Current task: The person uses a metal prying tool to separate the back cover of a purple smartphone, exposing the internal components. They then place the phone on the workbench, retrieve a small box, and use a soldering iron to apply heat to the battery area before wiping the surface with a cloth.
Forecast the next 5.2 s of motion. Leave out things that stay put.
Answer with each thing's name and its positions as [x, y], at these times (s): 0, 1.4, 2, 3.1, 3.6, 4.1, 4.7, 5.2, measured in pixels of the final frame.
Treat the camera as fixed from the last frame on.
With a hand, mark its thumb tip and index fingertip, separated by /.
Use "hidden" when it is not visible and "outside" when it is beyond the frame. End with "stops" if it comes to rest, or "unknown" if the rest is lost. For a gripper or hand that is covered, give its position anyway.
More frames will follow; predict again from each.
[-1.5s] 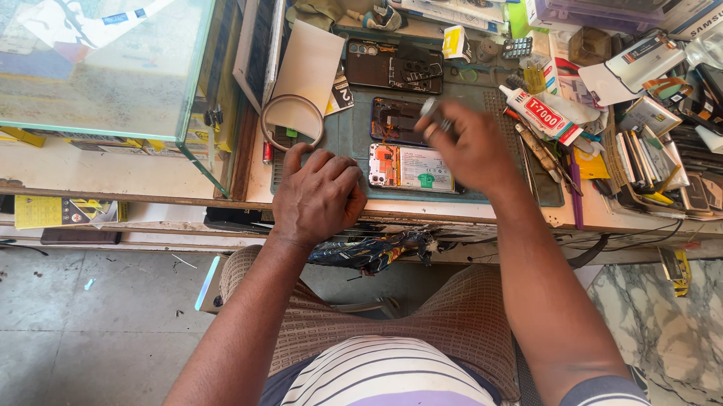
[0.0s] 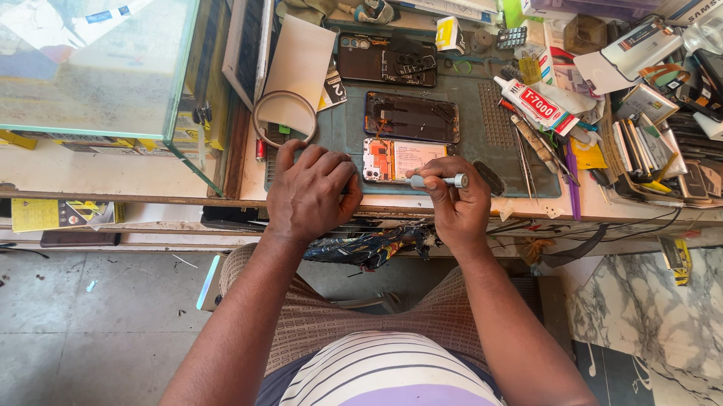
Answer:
silver precision screwdriver: [429, 182] [425, 182] [464, 171] [456, 129] [460, 105] [433, 123] [396, 128] [391, 128]
left hand: [351, 176]/[346, 173] [384, 188]/[348, 166] [389, 181]/[355, 163] [359, 165]/[354, 160] [356, 168]/[353, 164] stops
right hand: [427, 182]/[425, 176] [421, 186]/[416, 175] [450, 162]/[432, 166] [442, 129]/[438, 116] [449, 110]/[447, 99] [418, 135]/[419, 128] [383, 138]/[391, 142] [381, 138]/[389, 134]

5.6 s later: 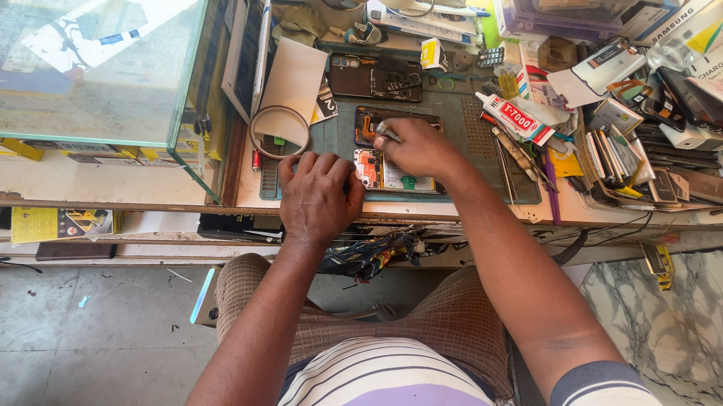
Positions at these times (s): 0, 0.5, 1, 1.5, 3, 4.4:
opened smartphone with exposed battery: [400, 173] [400, 173] [400, 173] [400, 173] [406, 154] [407, 239]
silver precision screwdriver: [389, 133] [402, 144] [389, 143] [390, 147] [430, 186] [470, 244]
left hand: [352, 174]/[348, 173] [351, 173]/[346, 173] [350, 174]/[346, 172] [350, 173]/[344, 173] [335, 174]/[329, 143] [429, 260]/[397, 210]
right hand: [377, 141]/[384, 142] [390, 152]/[394, 147] [377, 155]/[389, 157] [380, 159]/[388, 156] [423, 183]/[426, 163] [432, 245]/[428, 243]

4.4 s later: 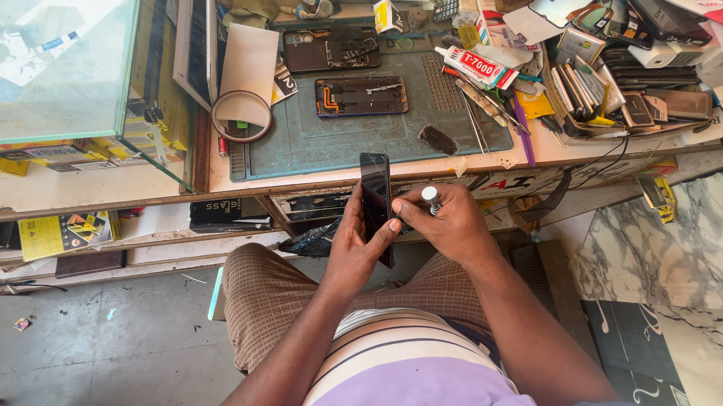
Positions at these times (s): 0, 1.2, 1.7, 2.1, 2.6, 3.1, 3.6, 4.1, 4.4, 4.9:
opened smartphone with exposed battery: [377, 208] [381, 202] [388, 197] [357, 207] [341, 210] [347, 195] [357, 172] [357, 173] [351, 175] [358, 189]
silver precision screwdriver: [432, 200] [444, 198] [451, 201] [444, 160] [446, 103] [456, 103] stops
left hand: [396, 223]/[364, 181] [411, 228]/[353, 174] [412, 228]/[355, 169] [360, 219]/[367, 175] [319, 203]/[365, 172] [342, 198]/[361, 196] [318, 167]/[334, 163] [307, 158]/[335, 160] [305, 159]/[331, 162] [313, 163]/[336, 171]
right hand: [398, 207]/[395, 207] [414, 206]/[410, 204] [420, 205]/[411, 200] [429, 168]/[427, 153] [436, 112]/[439, 93] [382, 208]/[382, 186] [395, 158]/[387, 137] [507, 116]/[506, 109] [475, 122]/[483, 112] [424, 143]/[430, 139]

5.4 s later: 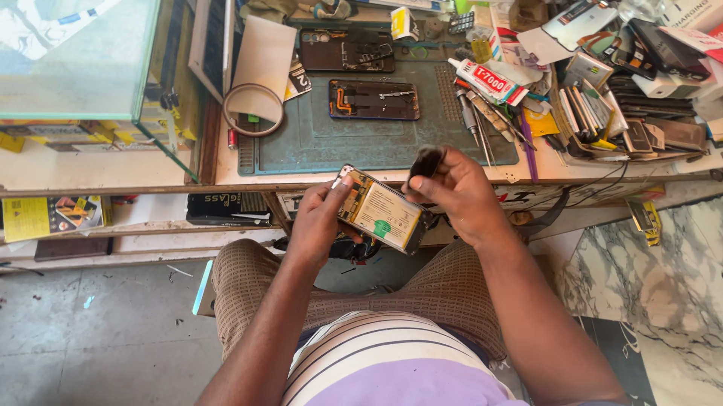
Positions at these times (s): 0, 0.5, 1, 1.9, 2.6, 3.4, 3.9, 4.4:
opened smartphone with exposed battery: [380, 210] [388, 223] [388, 226] [388, 252] [385, 256] [386, 252] [383, 244] [379, 231]
flat dark metal prying tool: [425, 167] [401, 184] [399, 207] [399, 214] [398, 208] [417, 201] [472, 128] [457, 117]
left hand: [347, 178]/[365, 189] [366, 189]/[382, 205] [369, 190]/[382, 208] [377, 202]/[380, 229] [379, 207]/[381, 233] [378, 212]/[379, 230] [367, 207]/[369, 214] [341, 192]/[361, 205]
right hand: [415, 180]/[417, 166] [395, 198]/[402, 184] [395, 210]/[395, 194] [401, 219]/[394, 211] [396, 218]/[396, 212] [412, 215]/[414, 203] [470, 141]/[485, 111] [465, 131]/[480, 109]

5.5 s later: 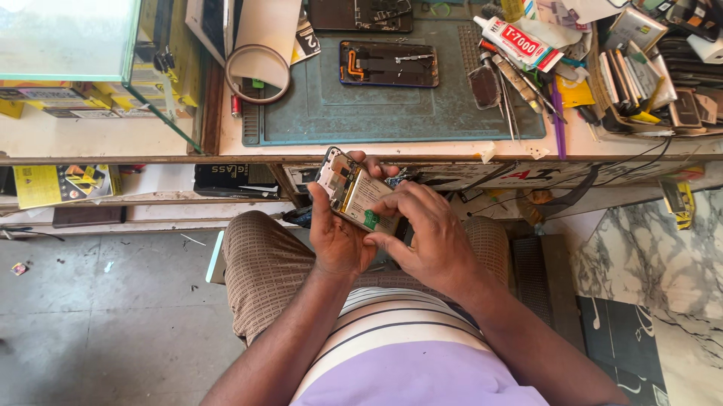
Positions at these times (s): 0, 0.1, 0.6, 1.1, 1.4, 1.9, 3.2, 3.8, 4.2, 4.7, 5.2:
left hand: [305, 186]/[361, 157] [306, 187]/[360, 157] [301, 191]/[356, 157] [302, 192]/[358, 159] [290, 186]/[358, 156] [283, 180]/[356, 147] [306, 191]/[366, 159] [303, 190]/[365, 161] [298, 199]/[357, 159] [299, 206]/[356, 162] [328, 243]/[359, 170]
right hand: [366, 242]/[377, 208] [369, 239]/[378, 210] [371, 237]/[377, 210] [373, 241]/[376, 225] [373, 239]/[387, 212] [390, 226]/[405, 194] [362, 245]/[375, 207] [367, 242]/[375, 208] [369, 242]/[376, 216] [370, 239]/[386, 222] [372, 244]/[392, 234]

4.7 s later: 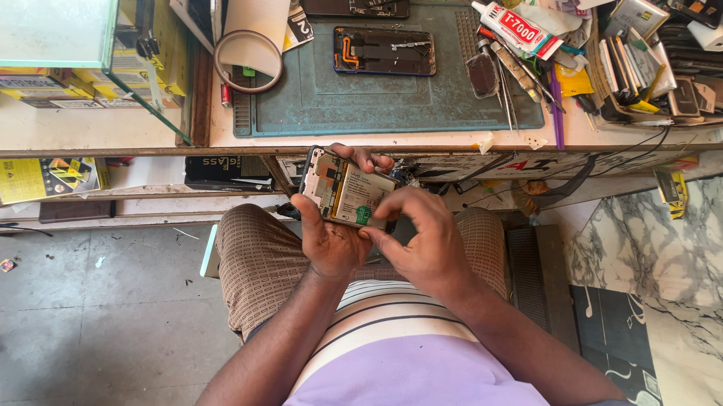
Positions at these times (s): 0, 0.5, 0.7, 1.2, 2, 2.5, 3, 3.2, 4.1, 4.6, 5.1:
opened smartphone with exposed battery: [352, 192] [355, 202] [355, 203] [354, 201] [372, 128] [393, 104] [391, 105] stops
left hand: [291, 203]/[351, 156] [322, 242]/[354, 165] [315, 239]/[353, 164] [313, 240]/[354, 168] [325, 104]/[371, 80] [367, 126]/[353, 71] [369, 127]/[351, 73] [376, 124]/[351, 73] stops
right hand: [366, 236]/[382, 218] [368, 240]/[388, 230] [372, 240]/[387, 235] [369, 239]/[386, 231] [384, 179]/[405, 103] [413, 139]/[415, 86] [410, 137]/[409, 94] [408, 127]/[412, 100] [402, 126]/[408, 108] [401, 127]/[405, 111] [398, 128]/[400, 104]

